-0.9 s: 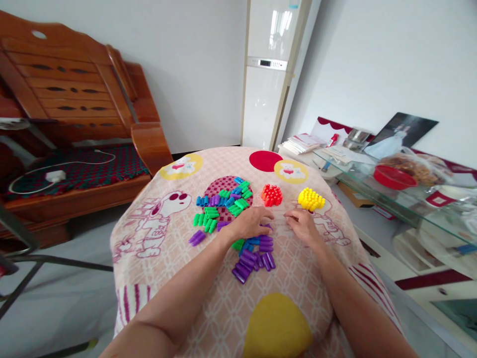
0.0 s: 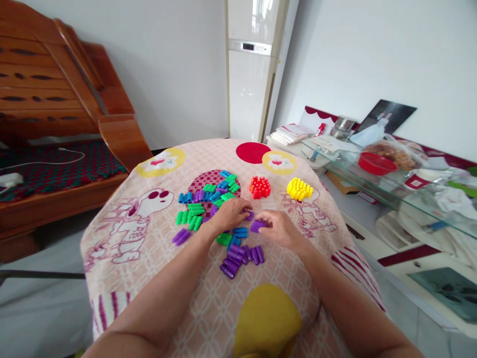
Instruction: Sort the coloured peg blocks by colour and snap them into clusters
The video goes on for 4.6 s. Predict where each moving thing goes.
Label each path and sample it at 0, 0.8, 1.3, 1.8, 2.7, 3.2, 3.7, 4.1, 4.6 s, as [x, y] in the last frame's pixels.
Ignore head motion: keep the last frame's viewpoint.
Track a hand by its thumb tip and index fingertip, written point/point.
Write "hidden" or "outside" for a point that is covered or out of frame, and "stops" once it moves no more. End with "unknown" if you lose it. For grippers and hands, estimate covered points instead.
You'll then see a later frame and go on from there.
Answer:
purple peg block: [257, 226] [305, 211] stops
purple peg block: [236, 254] [236, 254] [253, 230] [255, 228] [259, 225] stops
purple peg block: [230, 266] [230, 266] [230, 266] [230, 266] [314, 194] [315, 215] [324, 201] [317, 214] [318, 214]
left hand: [246, 214]/[252, 211] [241, 203]/[246, 202] stops
right hand: [263, 228]/[256, 223] [271, 214]/[271, 215] [254, 232]/[247, 230] [242, 245]/[237, 236] [314, 191]/[313, 189] [309, 210]/[312, 209] [317, 205]/[319, 199] [318, 209]/[318, 210] [317, 214]/[322, 214]

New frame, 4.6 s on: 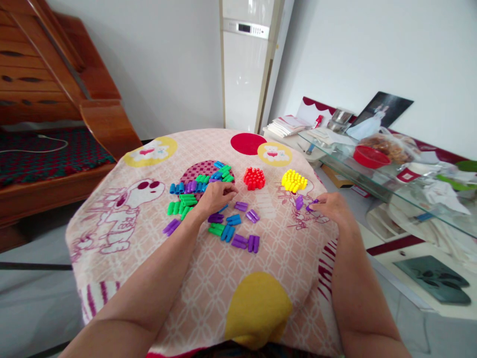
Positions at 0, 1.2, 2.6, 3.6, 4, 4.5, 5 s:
purple peg block: hidden [201, 213] [201, 213] [201, 213] [201, 213] [207, 210] [230, 187]
purple peg block: [190, 187] [195, 181] [296, 196] hidden hidden hidden hidden
left hand: [235, 194]/[238, 195] [201, 178]/[205, 177] [297, 189]/[288, 198] [236, 186]/[238, 185] [207, 200]/[209, 194] [201, 217]/[207, 212] [235, 194]/[239, 190]
right hand: [310, 206]/[315, 206] [282, 197]/[280, 203] [305, 188]/[300, 197] [303, 190]/[300, 200] stops

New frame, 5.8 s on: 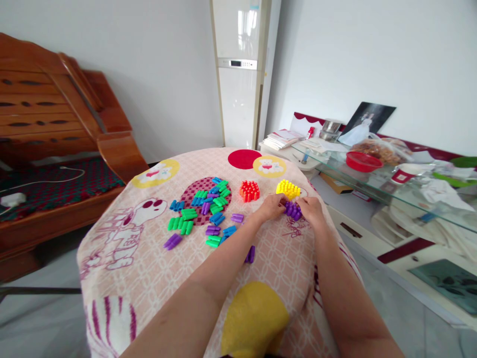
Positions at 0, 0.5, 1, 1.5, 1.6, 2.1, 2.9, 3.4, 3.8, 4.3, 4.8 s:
purple peg block: [238, 218] [240, 218] [254, 207] [288, 207] [288, 207] hidden hidden hidden hidden hidden hidden
purple peg block: [248, 227] [248, 227] [248, 227] [248, 227] [248, 227] [248, 227] [286, 214] hidden hidden hidden hidden
purple peg block: [173, 241] [173, 241] [173, 241] [173, 241] [173, 241] [173, 241] [173, 241] [173, 241] [173, 241] [179, 231] [241, 211]
left hand: [283, 209]/[288, 205] [239, 215]/[246, 212] [255, 211]/[259, 207] [287, 214]/[285, 210] [288, 215]/[285, 208] [260, 219]/[261, 214] [285, 220]/[287, 216] [294, 220]/[295, 213] [293, 219]/[292, 208] [184, 236]/[181, 233] [244, 214]/[246, 208]

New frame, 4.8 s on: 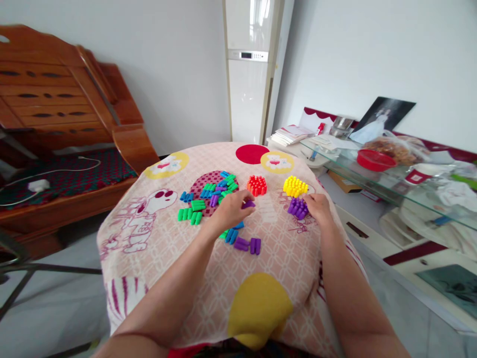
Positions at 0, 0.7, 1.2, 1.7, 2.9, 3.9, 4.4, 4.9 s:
purple peg block: [248, 204] [289, 201] hidden hidden hidden hidden hidden hidden
purple peg block: [220, 189] [220, 189] [220, 188] [221, 186] [287, 204] hidden hidden hidden
purple peg block: [214, 201] [214, 201] [214, 201] [214, 201] [214, 201] [258, 204] [299, 209] hidden
left hand: [251, 207]/[253, 201] [285, 205]/[291, 201] [247, 188]/[251, 182] [221, 184]/[223, 181] [274, 200]/[276, 195] [257, 207]/[262, 200] [292, 213]/[299, 213] [288, 211]/[293, 209]

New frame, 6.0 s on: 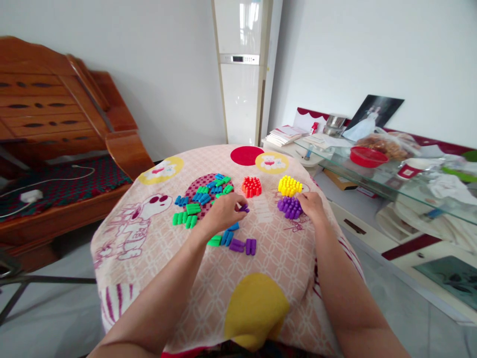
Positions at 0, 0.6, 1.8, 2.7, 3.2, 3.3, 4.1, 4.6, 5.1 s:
purple peg block: [250, 247] [250, 247] [272, 198] [279, 201] hidden hidden hidden hidden hidden
purple peg block: [237, 246] [237, 246] [237, 246] [237, 246] [242, 237] [255, 224] hidden hidden hidden
purple peg block: [243, 209] [282, 203] hidden hidden hidden hidden hidden hidden hidden
left hand: [243, 214]/[246, 211] [278, 211]/[281, 209] [275, 193]/[274, 199] [250, 203]/[254, 202] [243, 240]/[248, 237] [253, 230]/[258, 226] [257, 206]/[259, 197] [214, 194]/[219, 191] [225, 201]/[228, 195]
right hand: [298, 194]/[297, 202] [298, 194]/[297, 202] [298, 194]/[297, 203] [298, 194]/[297, 203] [298, 195]/[298, 202] [299, 194]/[298, 202] [302, 192]/[301, 200] [249, 212]/[249, 218] [229, 222]/[227, 221]

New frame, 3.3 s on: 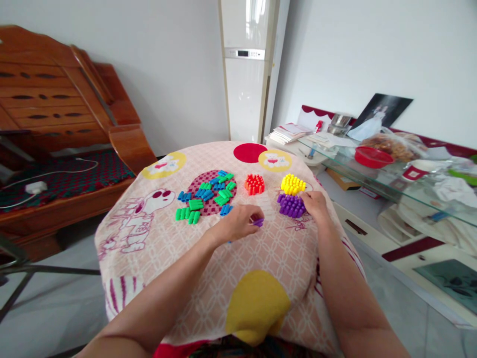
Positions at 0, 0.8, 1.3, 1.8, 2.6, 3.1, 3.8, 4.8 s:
blue peg block: [226, 210] [226, 210] [226, 210] [232, 217] [253, 209] [254, 206] stops
blue peg block: [185, 197] [185, 197] [185, 197] [185, 197] [185, 197] [180, 194] [227, 192] [252, 206]
left hand: [256, 228]/[260, 223] [260, 204]/[262, 195] [217, 191]/[222, 187] [228, 197]/[231, 192] [222, 198]/[230, 193] [188, 190]/[182, 182] [223, 193]/[227, 186] [247, 212]/[255, 198]
right hand: [302, 193]/[301, 201] [305, 191]/[303, 199] [252, 210]/[252, 215] [231, 218]/[229, 218] [258, 210]/[249, 210] [251, 209]/[248, 200] [257, 206]/[251, 197] [262, 211]/[248, 194]

